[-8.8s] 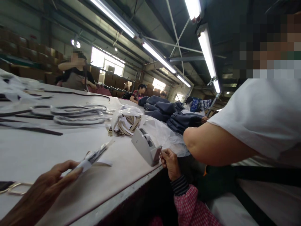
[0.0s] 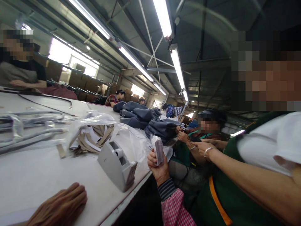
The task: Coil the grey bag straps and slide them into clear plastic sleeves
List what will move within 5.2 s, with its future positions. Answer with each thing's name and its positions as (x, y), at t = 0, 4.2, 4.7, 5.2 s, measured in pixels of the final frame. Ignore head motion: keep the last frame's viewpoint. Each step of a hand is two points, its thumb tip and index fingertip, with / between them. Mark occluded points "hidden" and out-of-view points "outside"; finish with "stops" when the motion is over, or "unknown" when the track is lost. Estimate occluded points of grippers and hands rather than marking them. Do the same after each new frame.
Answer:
stack of black and white hang tags: (159, 151) (156, 134) (26, 191) outside
right hand: (159, 147)/(154, 150) (159, 137)/(157, 139) (28, 225)/(56, 185) outside/(23, 215)

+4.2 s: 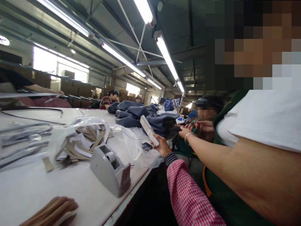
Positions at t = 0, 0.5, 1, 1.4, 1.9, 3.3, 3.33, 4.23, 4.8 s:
stack of black and white hang tags: (150, 131) outside hidden hidden hidden hidden hidden hidden hidden
right hand: (152, 133)/(151, 135) outside/(23, 209) outside outside outside outside outside outside outside

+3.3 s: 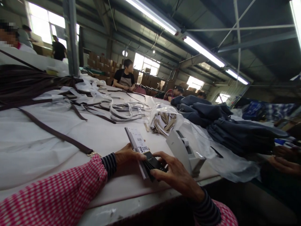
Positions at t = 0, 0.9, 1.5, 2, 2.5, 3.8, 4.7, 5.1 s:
stack of black and white hang tags: (140, 153) (138, 149) (135, 144) (164, 151) (157, 152) (165, 170) stops
stack of olive-grey and white hang tags: (153, 163) (154, 160) (139, 143) (129, 132) (137, 133) (136, 130) stops
single black hang tag with white barcode back: hidden hidden hidden hidden hidden (167, 134) (152, 141) (154, 143)
left hand: (146, 159)/(150, 149) (148, 149)/(145, 147) (138, 129)/(140, 140) (125, 115)/(132, 122) (137, 121)/(134, 121) (147, 148)/(149, 140) unknown
right hand: (152, 171)/(151, 158) (156, 168)/(152, 161) (149, 163)/(142, 156) (178, 172)/(172, 163) (164, 168)/(158, 167) (180, 140)/(178, 142) (169, 134)/(164, 134) (158, 160)/(155, 151)

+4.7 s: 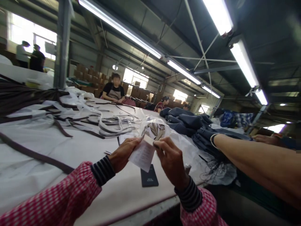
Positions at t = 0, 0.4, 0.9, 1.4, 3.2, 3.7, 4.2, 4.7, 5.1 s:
single black hang tag with white barcode back: (142, 154) (144, 156) (150, 163) (145, 177) hidden hidden hidden (164, 182) (163, 181)
right hand: (157, 146)/(153, 147) (148, 172)/(145, 164) (159, 155)/(159, 160) (155, 164)/(155, 172) (196, 180)/(192, 181) (189, 172)/(186, 169) (188, 169)/(185, 168) (189, 169)/(189, 171) (189, 166)/(188, 165)

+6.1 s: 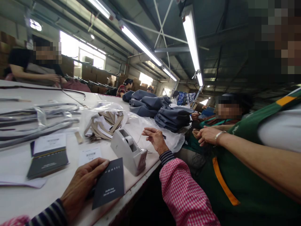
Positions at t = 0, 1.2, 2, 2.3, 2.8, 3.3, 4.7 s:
single black hang tag with white barcode back: (109, 183) hidden (116, 135) (117, 134) (120, 129) (116, 132) (91, 150)
thin dark tag string: (141, 138) (147, 149) (125, 158) (123, 164) (133, 177) (130, 175) outside
right hand: (145, 131)/(145, 129) (147, 142)/(149, 139) (127, 137)/(127, 138) (128, 141)/(125, 144) (137, 149)/(138, 150) (129, 142)/(129, 147) (94, 169)/(107, 170)

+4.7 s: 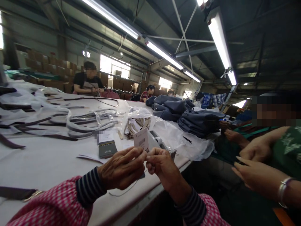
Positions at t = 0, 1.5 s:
single black hang tag with white barcode back: (142, 142) (144, 159)
left hand: (140, 166)/(145, 166) (146, 149)/(144, 153)
right hand: (145, 155)/(151, 158) (135, 187)/(135, 184)

